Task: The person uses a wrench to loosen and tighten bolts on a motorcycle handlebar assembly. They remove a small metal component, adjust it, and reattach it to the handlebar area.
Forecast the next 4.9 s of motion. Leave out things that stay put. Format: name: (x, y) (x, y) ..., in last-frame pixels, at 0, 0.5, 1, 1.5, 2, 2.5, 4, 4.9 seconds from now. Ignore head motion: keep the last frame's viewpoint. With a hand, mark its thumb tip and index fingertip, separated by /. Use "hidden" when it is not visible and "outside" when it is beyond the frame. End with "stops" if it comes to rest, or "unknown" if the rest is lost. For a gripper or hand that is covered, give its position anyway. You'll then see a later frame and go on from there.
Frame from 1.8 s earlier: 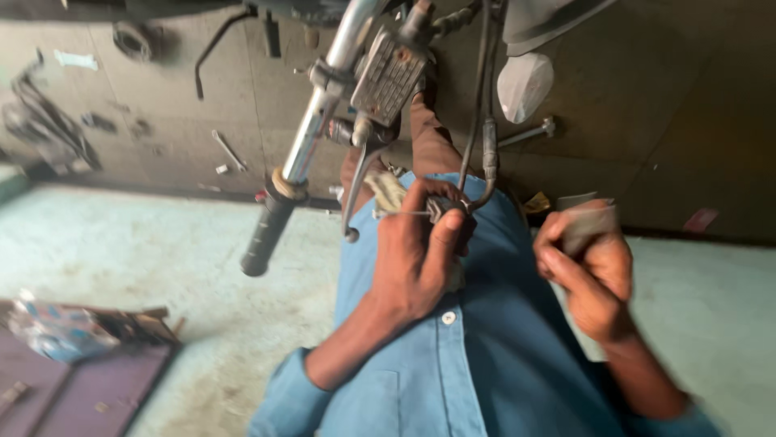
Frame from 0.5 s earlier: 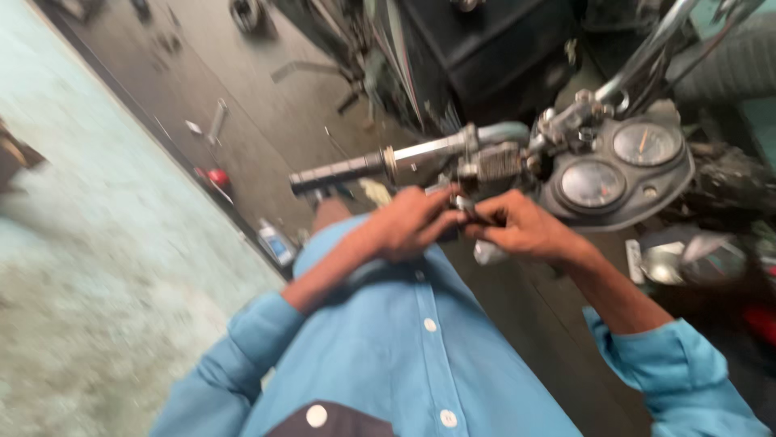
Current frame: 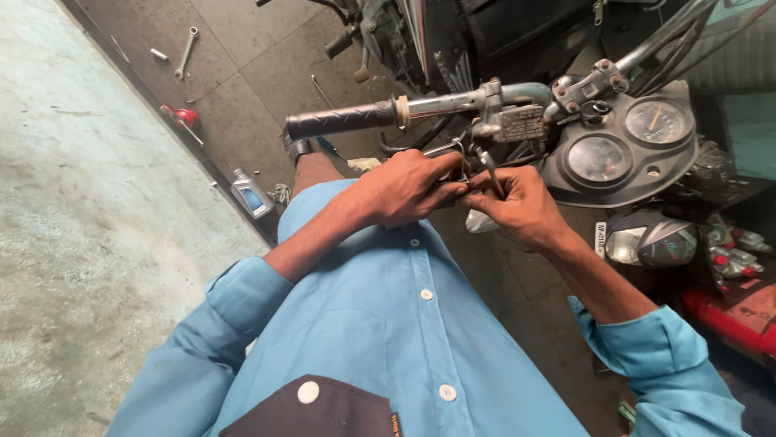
silver open-end wrench: (492, 176) (491, 178) (523, 167) (568, 165) (553, 179) (524, 210) (531, 221) (573, 249)
black throttle housing with cable: (453, 180) (448, 182) (480, 174) (516, 156) (507, 153) (507, 160) (490, 172) (461, 162)
dirty greenish-yellow rag: (364, 165) (395, 227) (382, 178) hidden hidden hidden (434, 217) (435, 223)
left hand: (459, 192)/(450, 176) (455, 189)/(459, 174) (483, 213)/(500, 156) (511, 190)/(524, 126) (507, 183)/(505, 126) (500, 178)/(508, 138) (497, 197)/(502, 172) (473, 192)/(478, 155)
right hand: (467, 202)/(465, 198) (467, 200)/(462, 195) (510, 191)/(495, 176) (542, 178)/(533, 175) (523, 165)/(522, 153) (518, 182)/(525, 175) (492, 204)/(490, 195) (589, 221)/(587, 202)

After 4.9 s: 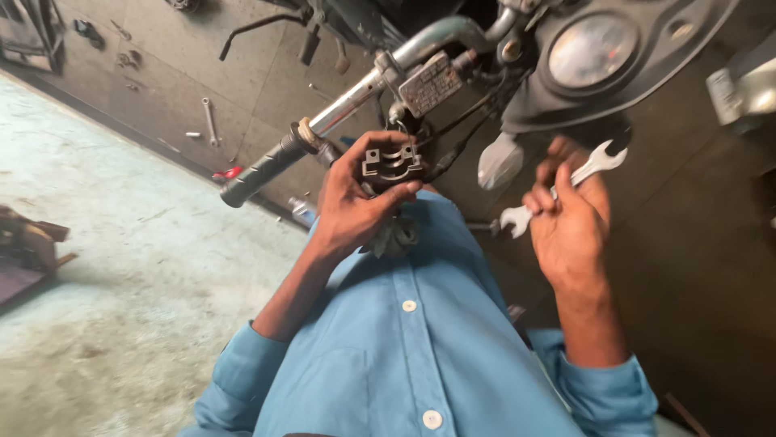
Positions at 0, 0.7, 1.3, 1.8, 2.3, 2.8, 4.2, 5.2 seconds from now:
silver open-end wrench: (563, 189) (520, 133) (496, 121) (505, 150) (490, 195) (470, 212) (484, 154) (503, 155)
dirty greenish-yellow rag: (393, 237) (413, 227) (412, 226) (419, 210) (426, 212) (418, 230) (415, 235) (406, 227)
left hand: (417, 188)/(408, 146) (426, 177)/(416, 134) (423, 176)/(415, 139) (423, 161)/(407, 131) (425, 165)/(405, 138) (415, 165)/(399, 144) (409, 174)/(393, 156) (409, 158)/(397, 144)
right hand: (567, 152)/(559, 129) (543, 110)/(517, 97) (506, 101)/(484, 88) (505, 143)/(492, 134) (503, 210)/(480, 197) (462, 222)/(454, 205) (486, 128)/(460, 148) (501, 145)/(490, 139)

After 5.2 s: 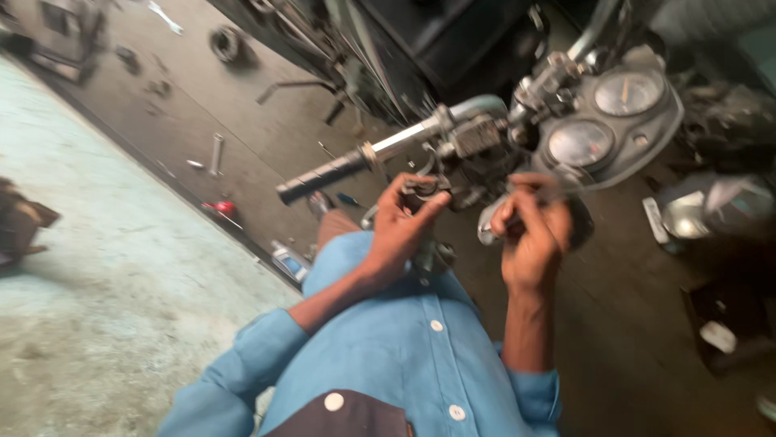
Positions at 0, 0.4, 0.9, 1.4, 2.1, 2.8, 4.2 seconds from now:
silver open-end wrench: (524, 206) (479, 204) (474, 213) (469, 244) (472, 250) (573, 326) (541, 307)
black throttle housing with cable: (421, 194) (429, 192) (422, 197) (423, 203) (451, 205) (488, 237) (480, 243)
dirty greenish-yellow rag: (429, 256) (429, 251) (434, 249) (413, 267) (421, 241) (456, 279) (438, 283)
left hand: (445, 197)/(436, 187) (444, 199)/(444, 187) (439, 196)/(437, 185) (430, 210)/(430, 198) (456, 222)/(460, 202) (497, 248)/(497, 237) (490, 254)/(489, 240)
right hand: (524, 198)/(515, 193) (456, 209)/(455, 207) (446, 207)/(442, 193) (441, 224)/(458, 216) (467, 226)/(471, 207) (603, 342)/(587, 323) (567, 302)/(536, 285)

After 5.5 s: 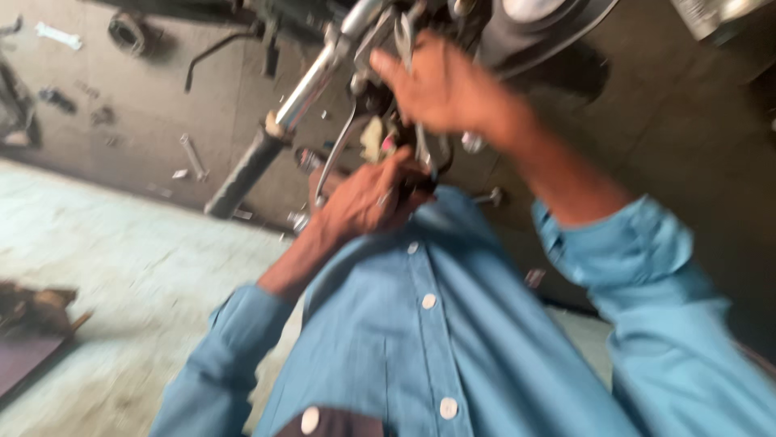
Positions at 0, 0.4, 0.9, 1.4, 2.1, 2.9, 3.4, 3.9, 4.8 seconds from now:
silver open-end wrench: (415, 97) (508, 134) (513, 196) (507, 202) (489, 222) (491, 223) (502, 204) (504, 187) (475, 115)
black throttle housing with cable: (415, 188) (444, 193) (414, 178) (438, 189) (434, 168) (438, 178) (433, 179) (430, 184) (433, 193)
dirty greenish-yellow rag: (376, 141) (388, 148) (383, 150) (381, 142) (419, 131) (400, 148) (381, 152) stops
left hand: (422, 198)/(415, 151) (455, 210)/(454, 190) (436, 177)/(420, 157) (446, 199)/(447, 172) (446, 161)/(440, 162) (451, 173)/(438, 172) (444, 189)/(436, 177) (436, 195)/(429, 180) (447, 200)/(435, 187)
right hand: (371, 41)/(404, 93) (491, 95)/(491, 115) (534, 187)/(528, 194) (531, 212)/(517, 195) (494, 233)/(490, 199) (496, 239)/(491, 204) (507, 208)/(478, 183) (503, 187)/(481, 174) (478, 86)/(471, 96)

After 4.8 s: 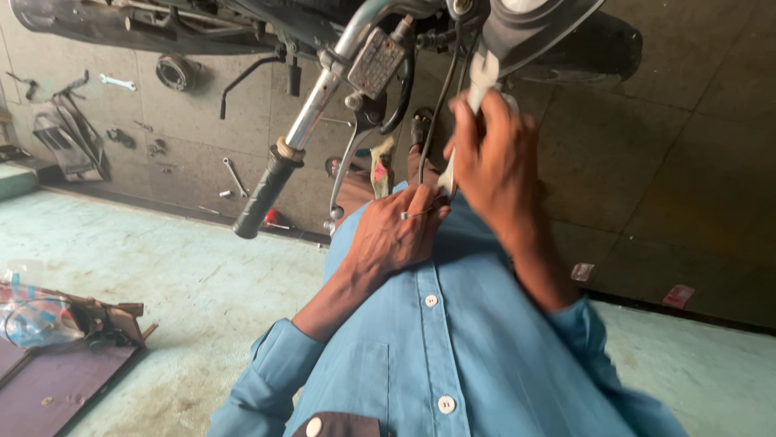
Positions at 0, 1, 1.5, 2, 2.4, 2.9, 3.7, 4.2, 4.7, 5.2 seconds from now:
silver open-end wrench: (466, 127) (517, 227) (513, 201) (456, 121) (543, 128) (456, 182) (458, 177) (430, 192) (437, 189) (438, 177)
black throttle housing with cable: (434, 204) (434, 190) (433, 187) (446, 203) (422, 195) (404, 189) (398, 188) (391, 194) stops
dirty greenish-yellow rag: (382, 168) (391, 171) (380, 164) (393, 169) (375, 170) (353, 171) (357, 154) (351, 162) hidden hidden
left hand: (448, 211)/(437, 199) (437, 183)/(435, 185) (437, 187)/(422, 186) (455, 208)/(444, 198) (417, 187)/(423, 184) (397, 185)/(400, 184) (389, 182)/(388, 174) (383, 188)/(383, 178) (374, 183)/(373, 173) (389, 192)/(388, 183)
right hand: (464, 100)/(461, 109) (518, 208)/(525, 207) (509, 176)/(510, 184) (432, 100)/(454, 114) (497, 129)/(484, 134) (411, 198)/(416, 174) (404, 205)/(406, 181) (400, 178)/(403, 180) (390, 192)/(398, 176) (408, 199)/(401, 186)

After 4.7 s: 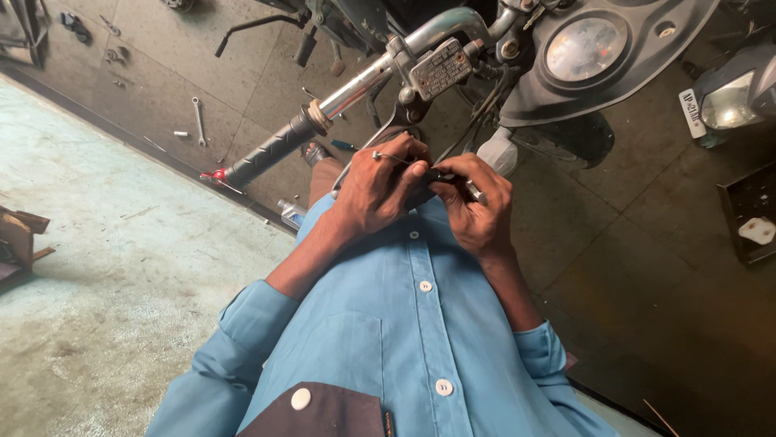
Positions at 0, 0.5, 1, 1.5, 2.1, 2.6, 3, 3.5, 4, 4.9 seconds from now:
silver open-end wrench: (475, 192) (475, 181) (474, 161) (472, 151) (457, 154) (474, 152) (463, 147) (469, 163) (489, 141) (507, 102)
black throttle housing with cable: (427, 177) (423, 179) (418, 175) (421, 176) (427, 179) (422, 175) (418, 173) (427, 173) (440, 149) (442, 117)
dirty greenish-yellow rag: hidden hidden hidden hidden hidden hidden hidden (354, 154) (346, 170) hidden
left hand: (423, 166)/(421, 157) (430, 179)/(430, 171) (426, 172)/(418, 171) (427, 174)/(421, 170) (432, 177)/(422, 171) (427, 170)/(422, 162) (425, 172)/(422, 165) (431, 187)/(423, 178) (441, 170)/(430, 136) (457, 121)/(445, 116)
right hand: (428, 180)/(441, 168) (440, 193)/(436, 179) (442, 193)/(435, 171) (427, 195)/(436, 172) (428, 195)/(442, 171) (430, 184)/(426, 171) (438, 185)/(428, 173) (455, 182)/(445, 182) (455, 159)/(448, 155) (458, 59)/(447, 76)

